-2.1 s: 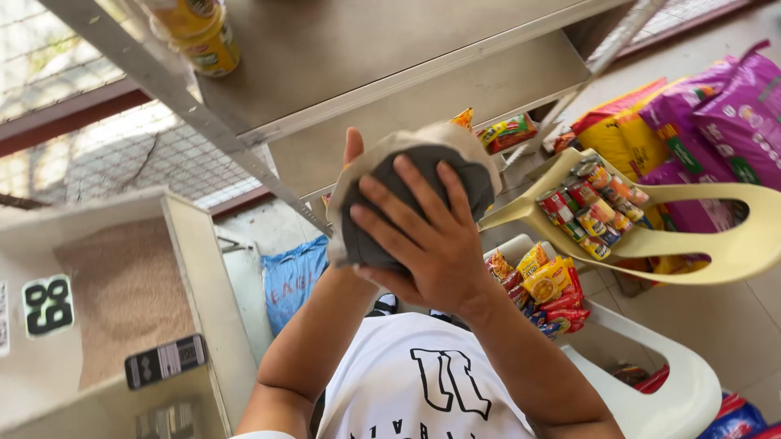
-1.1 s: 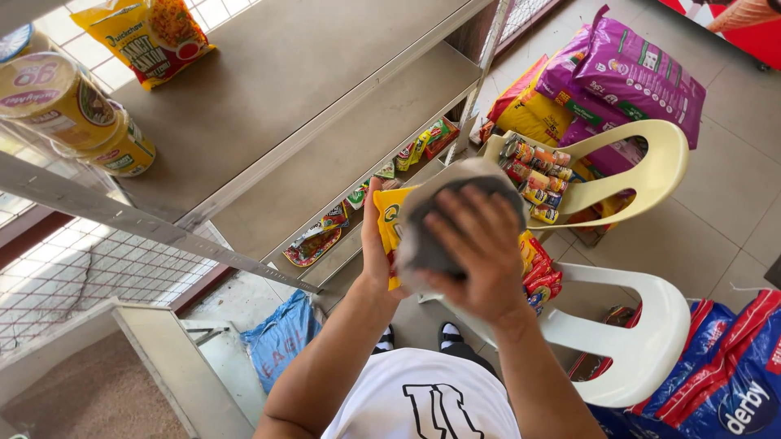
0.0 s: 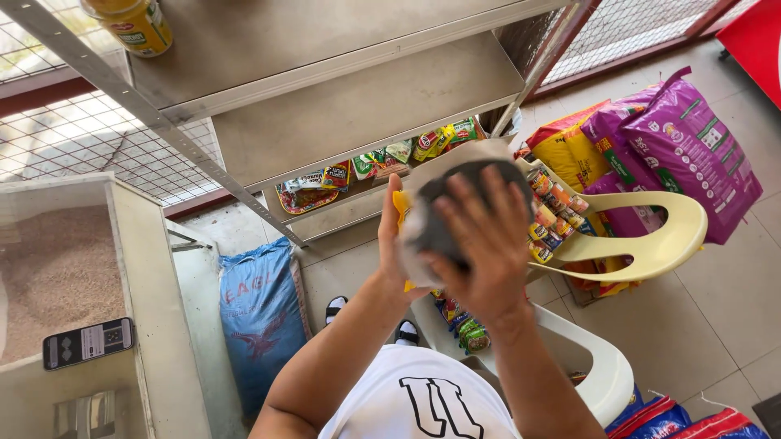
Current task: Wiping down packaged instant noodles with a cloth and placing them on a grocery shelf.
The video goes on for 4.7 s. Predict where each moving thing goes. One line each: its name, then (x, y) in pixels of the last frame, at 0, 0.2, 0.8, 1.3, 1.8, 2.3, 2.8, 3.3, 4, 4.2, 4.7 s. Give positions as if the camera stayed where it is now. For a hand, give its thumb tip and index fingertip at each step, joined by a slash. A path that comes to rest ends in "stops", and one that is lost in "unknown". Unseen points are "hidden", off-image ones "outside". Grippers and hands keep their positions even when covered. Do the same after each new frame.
yellow Pancit Canton noodle packet: (445, 226) (425, 221) (357, 195) (347, 196) (349, 207) (340, 201) (407, 215) (477, 230) (539, 226) (539, 228) (512, 222)
round gray cleaning cloth: (464, 213) (426, 234) (364, 172) (340, 169) (339, 179) (345, 183) (425, 201) (522, 213) (555, 234) (599, 225) (549, 227)
left hand: (385, 184)/(448, 183) (369, 175)/(435, 176) (311, 148)/(373, 152) (313, 142)/(373, 160) (321, 153)/(379, 179) (305, 145)/(362, 163) (372, 167)/(430, 183) (451, 179)/(509, 199) (490, 191)/(543, 199) (493, 176)/(565, 189) (465, 171)/(540, 169)
right hand: (421, 249)/(444, 196) (389, 291)/(397, 239) (343, 189)/(381, 137) (317, 178)/(362, 137) (314, 186)/(357, 148) (319, 193)/(349, 154) (401, 203)/(430, 167) (488, 215)/(513, 180) (497, 279)/(523, 233) (568, 244)/(605, 196) (525, 248)/(543, 203)

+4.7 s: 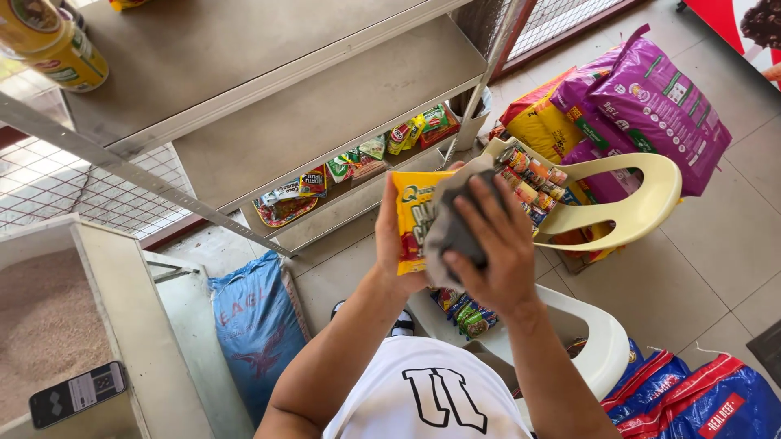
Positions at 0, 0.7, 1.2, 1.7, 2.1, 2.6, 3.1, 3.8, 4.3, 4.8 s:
yellow Pancit Canton noodle packet: (439, 221) (376, 200) (361, 194) (348, 196) (341, 199) (330, 178) (353, 200) (422, 196) (439, 199) (413, 175)
round gray cleaning cloth: (470, 223) (381, 203) (326, 213) (310, 220) (330, 194) (342, 230) (389, 200) (469, 201) (492, 198) (483, 221)
left hand: (386, 175)/(458, 164) (351, 153)/(409, 166) (324, 143)/(380, 165) (319, 141)/(374, 176) (328, 151)/(374, 170) (275, 127)/(345, 138) (318, 141)/(389, 167) (372, 130)/(466, 146) (387, 144)/(460, 162) (361, 123)/(449, 130)
right hand: (448, 248)/(463, 198) (353, 247)/(359, 205) (293, 251)/(301, 214) (273, 260)/(282, 225) (305, 211)/(326, 165) (323, 238)/(357, 205) (375, 207)/(411, 172) (445, 208)/(474, 177) (468, 206)/(496, 175) (474, 220)/(493, 200)

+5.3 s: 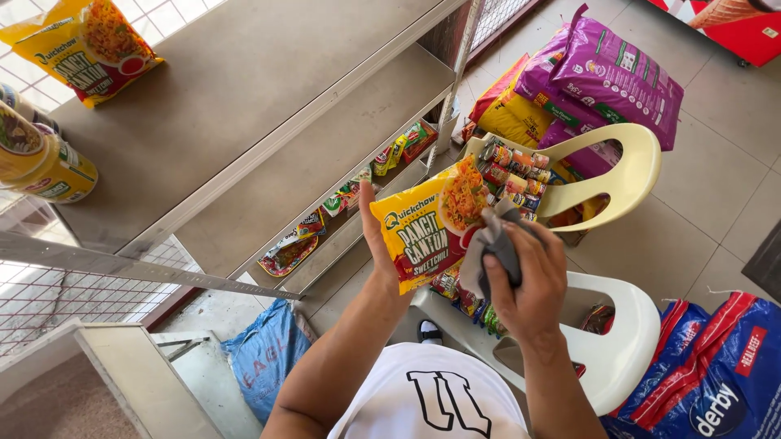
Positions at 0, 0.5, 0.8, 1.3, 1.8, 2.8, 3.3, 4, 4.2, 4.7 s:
yellow Pancit Canton noodle packet: (431, 224) (404, 246) (398, 251) (378, 243) (423, 251) (493, 260) (469, 250) (434, 258) (418, 253) (418, 258)
round gray cleaning cloth: (498, 252) (413, 249) (395, 253) (428, 266) (466, 260) (541, 249) (517, 244) (458, 252) (425, 274) (394, 271)
left hand: (356, 186)/(434, 183) (362, 201)/(430, 203) (351, 201)/(429, 214) (314, 199)/(401, 192) (367, 210)/(445, 215) (429, 219)/(510, 215) (399, 225)/(468, 207) (358, 232)/(434, 213) (336, 233)/(425, 217) (353, 221)/(408, 223)
right hand: (490, 254)/(506, 228) (386, 283)/(401, 229) (368, 277)/(381, 228) (403, 286)/(417, 247) (450, 267)/(465, 230) (535, 253)/(539, 212) (500, 262)/(497, 229) (448, 278)/(445, 239) (393, 337)/(400, 284) (365, 331)/(356, 283)

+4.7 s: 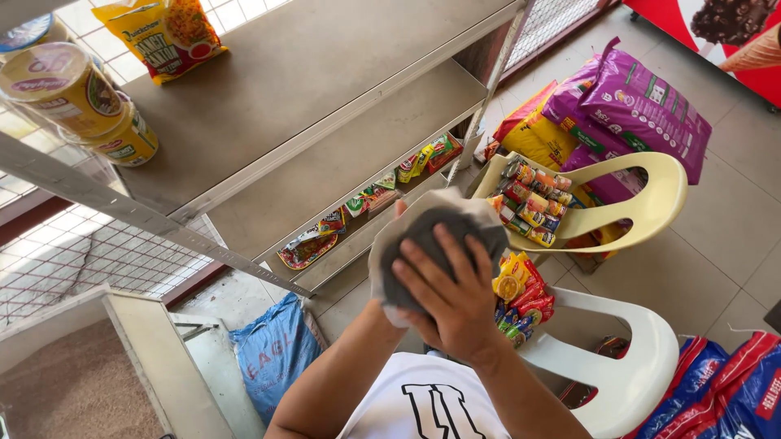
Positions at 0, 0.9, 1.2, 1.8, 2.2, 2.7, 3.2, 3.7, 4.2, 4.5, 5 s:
yellow Pancit Canton noodle packet: (455, 246) (452, 256) (451, 236) (515, 232) (564, 223) (590, 216) (520, 205) (430, 244) (324, 305) (291, 325) (272, 339)
round gray cleaning cloth: (436, 252) (483, 237) (455, 260) (514, 256) (609, 229) (571, 249) (621, 221) (463, 238) (322, 291) (291, 298) (268, 306)
left hand: (392, 208)/(447, 213) (410, 213)/(465, 214) (396, 198)/(469, 206) (461, 197)/(530, 193) (532, 202)/(601, 205) (600, 233)/(577, 187) (513, 217)/(453, 185) (351, 255)/(424, 214) (280, 301)/(298, 267) (237, 349)/(260, 305) (210, 350)/(231, 305)
right hand: (403, 307)/(399, 260) (469, 245)/(482, 208) (423, 311)/(435, 267) (485, 299)/(502, 245) (591, 261)/(613, 203) (613, 218)/(575, 201) (613, 227)/(599, 175) (447, 271)/(446, 227) (319, 350)/(289, 313) (294, 347)/(264, 307) (267, 358)/(237, 319)

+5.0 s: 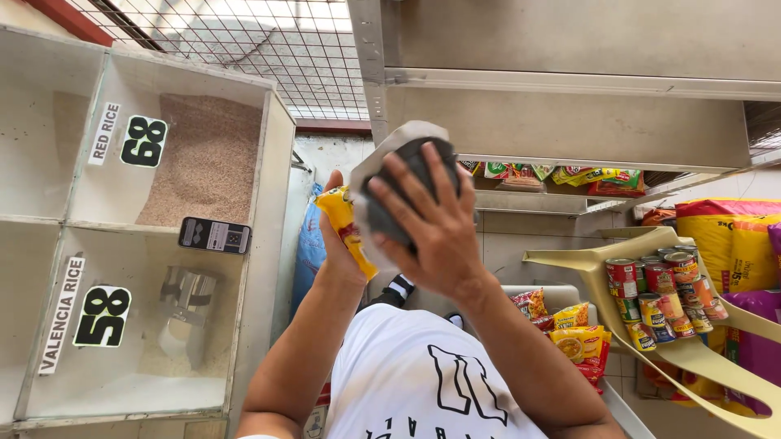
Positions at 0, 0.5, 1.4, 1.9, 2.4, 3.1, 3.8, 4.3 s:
yellow Pancit Canton noodle packet: (371, 219) (372, 214) (411, 202) (407, 211) (403, 221) (345, 198) (341, 196) (375, 211)
round gray cleaning cloth: (404, 193) (412, 187) (410, 221) (447, 231) (403, 231) (343, 216) (388, 193) (415, 183)
left hand: (324, 189)/(364, 168) (321, 180)/(379, 164) (360, 171)/(421, 174) (384, 199)/(435, 183) (344, 189)/(403, 179) (275, 188)/(332, 159) (268, 180)/(329, 160) (312, 169)/(384, 161)
right hand: (372, 233)/(374, 182) (382, 221)/(387, 171) (379, 287)/(370, 236) (413, 271)/(414, 217) (374, 275)/(366, 230) (315, 281)/(299, 234) (368, 232)/(360, 189) (389, 214)/(384, 168)

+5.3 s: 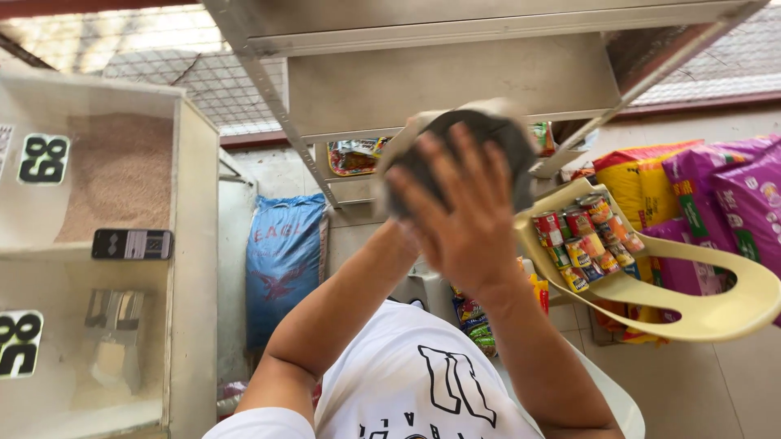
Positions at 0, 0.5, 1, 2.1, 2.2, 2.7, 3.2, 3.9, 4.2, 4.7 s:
yellow Pancit Canton noodle packet: (459, 189) (562, 190) (562, 180) (510, 173) (506, 190) (496, 169) (511, 198) (554, 199) (568, 179) (565, 210)
round gray cleaning cloth: (456, 165) (546, 198) (531, 192) (454, 185) (479, 183) (450, 173) (509, 161) (640, 192) (617, 236) (606, 201)
left hand: (410, 150)/(445, 135) (522, 124)/(610, 153) (524, 111)/(590, 160) (497, 116)/(547, 176) (496, 126)/(537, 181) (483, 101)/(532, 157) (511, 156)/(551, 196) (543, 123)/(610, 170) (525, 108)/(610, 143) (532, 156)/(568, 175)
right hand: (401, 214)/(394, 170) (478, 232)/(536, 168) (464, 220)/(504, 173) (390, 196)/(430, 161) (425, 193)/(470, 159) (398, 193)/(432, 161) (481, 159)/(518, 134) (636, 200)/(658, 172) (621, 245)/(630, 219) (562, 230)/(579, 180)

